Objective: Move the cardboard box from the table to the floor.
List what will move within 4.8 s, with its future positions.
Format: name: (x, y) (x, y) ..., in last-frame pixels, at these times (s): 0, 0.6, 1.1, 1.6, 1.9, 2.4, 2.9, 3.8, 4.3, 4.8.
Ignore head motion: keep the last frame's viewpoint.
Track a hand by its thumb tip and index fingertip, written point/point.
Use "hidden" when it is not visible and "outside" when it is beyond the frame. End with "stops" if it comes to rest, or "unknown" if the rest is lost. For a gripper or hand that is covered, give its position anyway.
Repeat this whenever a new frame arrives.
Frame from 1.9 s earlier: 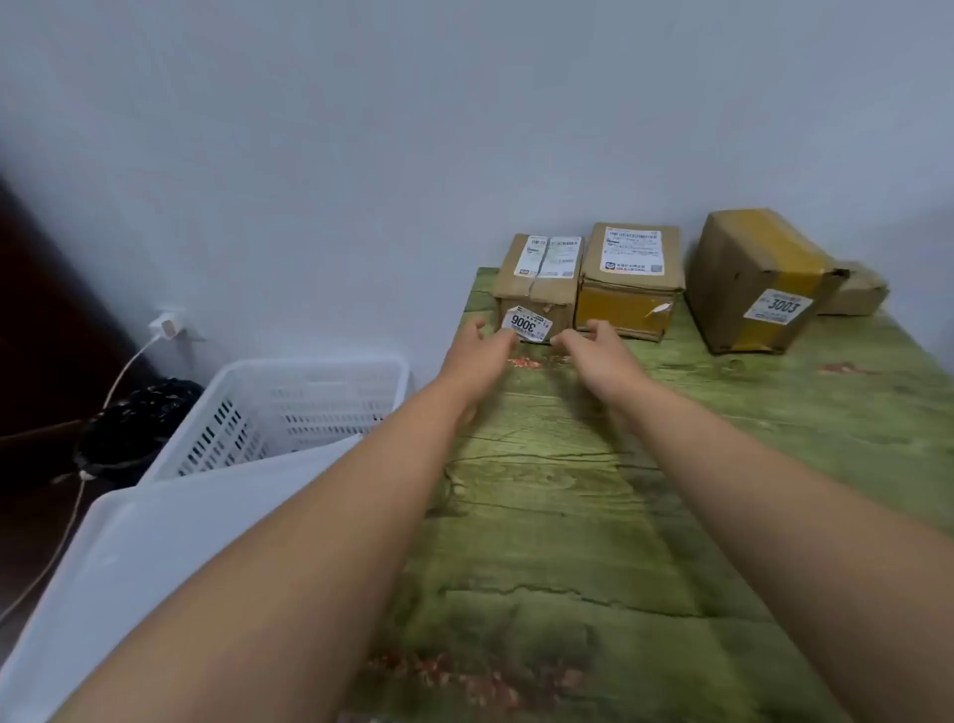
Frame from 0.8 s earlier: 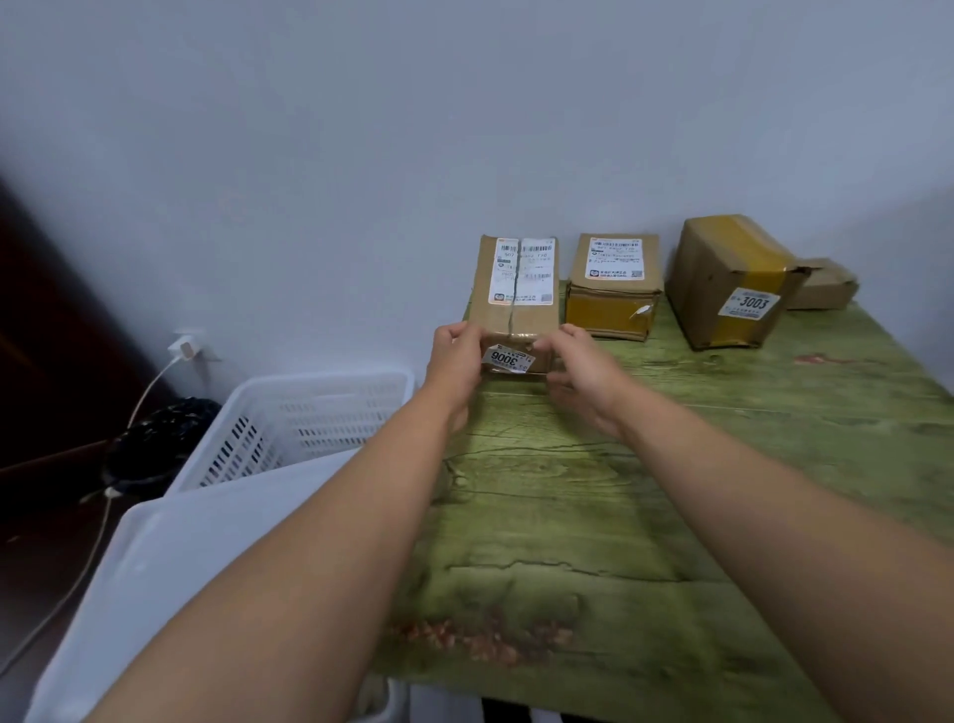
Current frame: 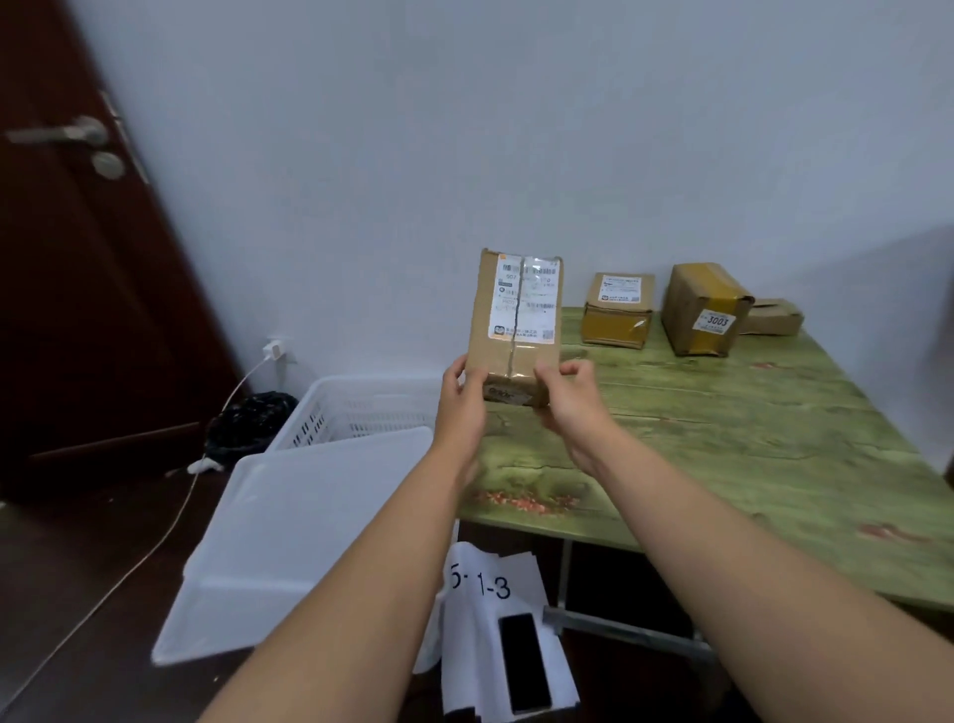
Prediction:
flat cardboard box with split white label: (516, 325) (507, 375) (463, 408) (360, 451) (323, 475) (235, 553) (180, 603) (188, 608) (189, 599) (189, 599)
left hand: (484, 364)/(480, 356) (467, 383)/(447, 386) (405, 412)/(414, 410) (294, 465)/(308, 463) (247, 490)/(266, 488) (149, 551)/(159, 572) (150, 601)/(182, 594) (160, 610)/(136, 634) (262, 508)/(234, 502) (412, 457)/(424, 457)
right hand: (536, 360)/(550, 370) (569, 357)/(584, 360) (518, 366)/(511, 381) (413, 408)/(441, 402) (370, 433)/(400, 429) (281, 517)/(300, 507) (217, 601)/(248, 597) (246, 590)/(271, 565) (311, 524)/(319, 488) (472, 457)/(477, 421)

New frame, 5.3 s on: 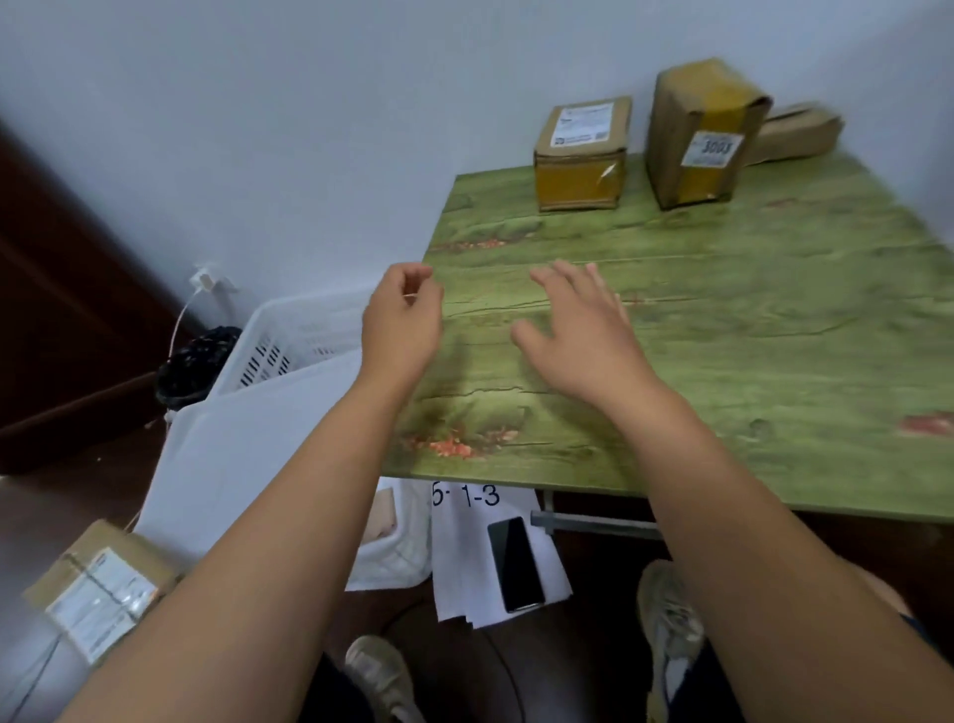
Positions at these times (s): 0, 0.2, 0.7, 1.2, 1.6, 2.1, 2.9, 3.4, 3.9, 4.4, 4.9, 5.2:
cardboard box with yellow tape and white label: (583, 154) (583, 154) (583, 154) (583, 154) (583, 154) (586, 143) (519, 129) (466, 142) (318, 214) (160, 333) outside (16, 445)
left hand: (427, 280)/(433, 269) (521, 254)/(525, 241) (649, 209)/(644, 198) (633, 173)/(586, 153) (638, 152)/(554, 123) (632, 158)/(582, 137) (525, 128)/(518, 169) (406, 186)/(467, 207) (253, 294)/(339, 294) (120, 414)/(220, 397) outside/(40, 487) (15, 488)/(38, 496)
right hand: (515, 318)/(534, 261) (565, 295)/(588, 240) (661, 260)/(691, 216) (677, 248)/(710, 204) (647, 265)/(677, 215) (639, 265)/(664, 229) (592, 245)/(619, 205) (499, 252)/(524, 180) (352, 327)/(401, 220) (241, 406)/(234, 374) (147, 520)/(153, 442) (164, 507)/(191, 441)

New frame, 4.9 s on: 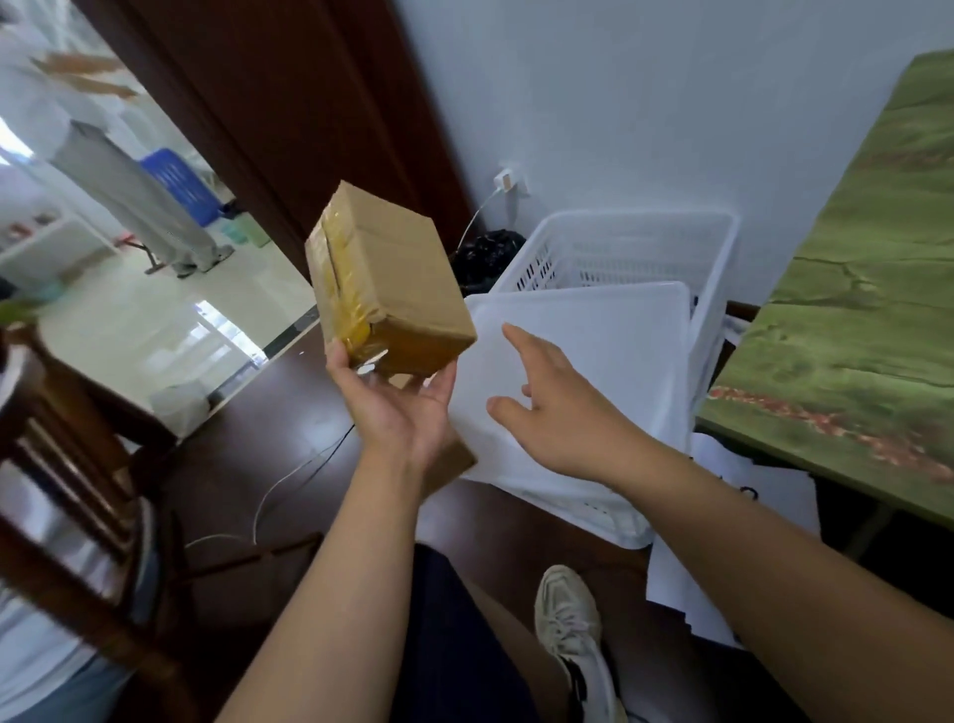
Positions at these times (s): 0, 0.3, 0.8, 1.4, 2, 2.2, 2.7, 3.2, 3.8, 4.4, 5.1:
cardboard box with yellow tape and white label: (389, 283) (403, 284) (360, 350) (385, 379) (381, 387) (382, 394) (382, 394) (382, 394) (382, 394) (382, 394) hidden
left hand: (350, 332)/(404, 327) (400, 322)/(399, 335) (400, 377)/(321, 382) (427, 407)/(343, 400) (435, 419)/(331, 407) (440, 414)/(336, 399) (436, 399)/(348, 383) (498, 345)/(444, 318) (786, 252)/(704, 201) outside outside
right hand: (490, 391)/(503, 317) (499, 384)/(524, 327) (500, 403)/(516, 342) (496, 406)/(514, 346) (498, 414)/(513, 349) (499, 415)/(514, 350) (499, 417)/(515, 348) (551, 346)/(555, 277) (847, 313)/(919, 189) outside unknown

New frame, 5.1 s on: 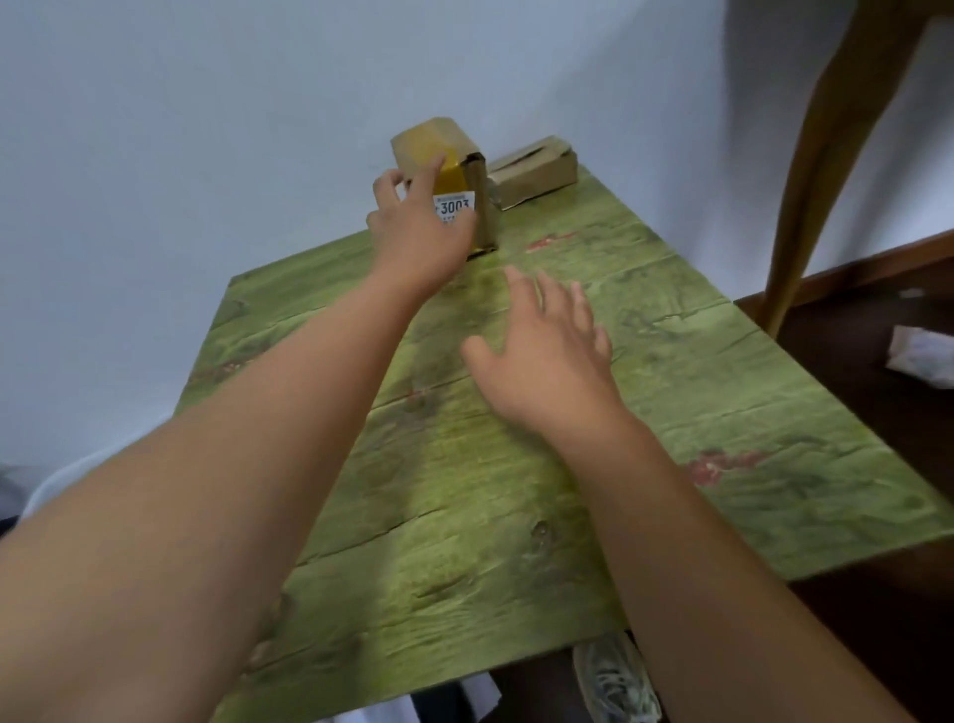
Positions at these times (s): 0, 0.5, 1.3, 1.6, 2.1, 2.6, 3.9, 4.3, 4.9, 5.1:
large yellow-taped cardboard box with 3003 sticker: (444, 179) (458, 197) (411, 174) (384, 187) (363, 279) (356, 243) (660, 191) (669, 186) (684, 178) (704, 179)
small narrow cardboard box: (532, 171) (532, 171) (532, 171) (532, 171) (532, 171) (532, 171) (532, 171) (529, 154) (539, 177) (538, 194)
left hand: (460, 207)/(440, 155) (497, 141)/(453, 118) (365, 145)/(358, 138) (295, 184)/(341, 184) (223, 267)/(307, 260) (243, 227)/(317, 243) (509, 204)/(489, 162) (530, 203)/(513, 187) (562, 212)/(521, 185) (534, 229)/(500, 190)
right hand: (470, 331)/(513, 259) (467, 327)/(509, 255) (443, 325)/(487, 256) (435, 306)/(477, 257) (463, 223)/(473, 237) (399, 231)/(443, 242) (622, 193)/(729, 209) unknown

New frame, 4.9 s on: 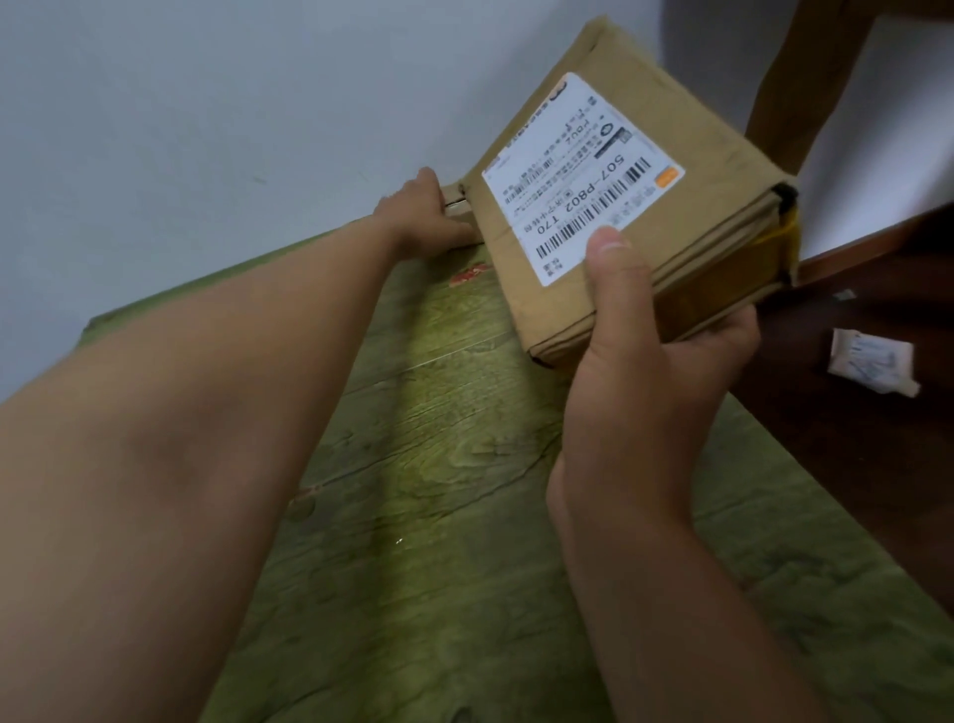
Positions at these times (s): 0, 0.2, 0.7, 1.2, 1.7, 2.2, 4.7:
large yellow-taped cardboard box with 3003 sticker: (628, 197) (655, 195) (601, 190) (302, 238) outside hidden hidden
small narrow cardboard box: (456, 198) (459, 218) (312, 221) outside hidden hidden hidden
left hand: (489, 237)/(442, 202) (460, 256)/(418, 208) (354, 236)/(315, 250) (36, 391)/(81, 399) outside unknown
right hand: (611, 252)/(709, 270) (636, 233)/(746, 265) (582, 216)/(700, 267) (295, 261)/(464, 291) outside outside unknown

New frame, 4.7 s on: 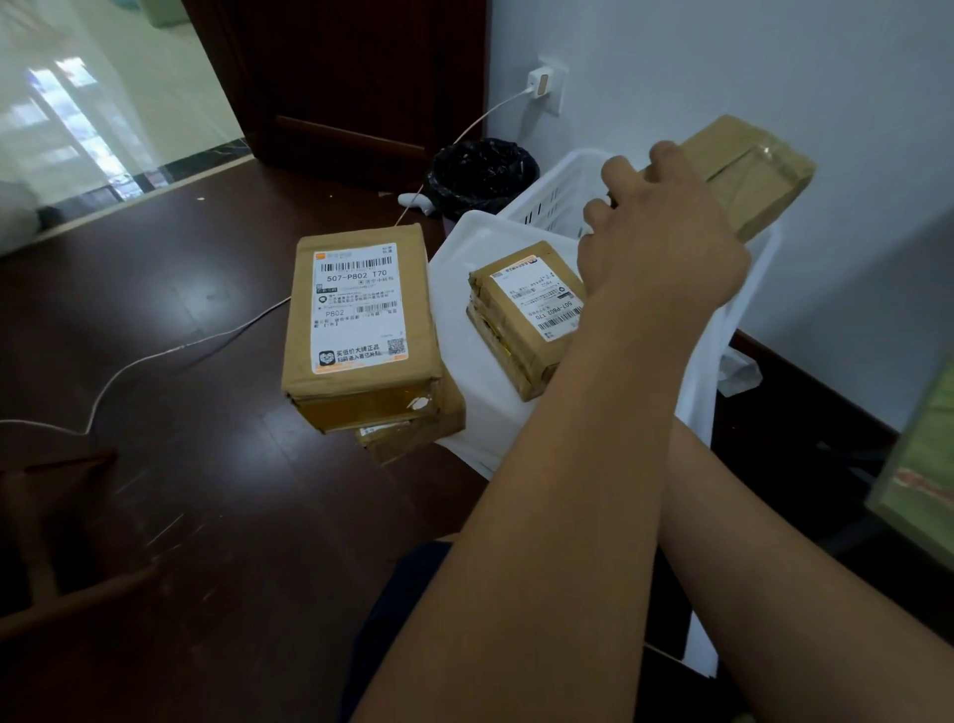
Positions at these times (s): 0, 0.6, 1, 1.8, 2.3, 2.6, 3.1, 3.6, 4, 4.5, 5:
large yellow-taped cardboard box with 3003 sticker: hidden (508, 300) (540, 361) stops
small narrow cardboard box: (733, 179) (697, 188) (662, 263) (635, 320) (632, 327) (619, 282) (572, 238) (458, 224) (481, 265) (383, 232) (358, 256)
left hand: (718, 251)/(654, 147) (687, 248)/(626, 159) (651, 297)/(618, 200) (654, 254)/(611, 202) (667, 238)/(617, 177) (633, 189)/(567, 138) (587, 118)/(523, 93) (615, 108)/(587, 60) (467, 90)/(434, 100) (278, 128)/(280, 135) (266, 179)/(265, 205)

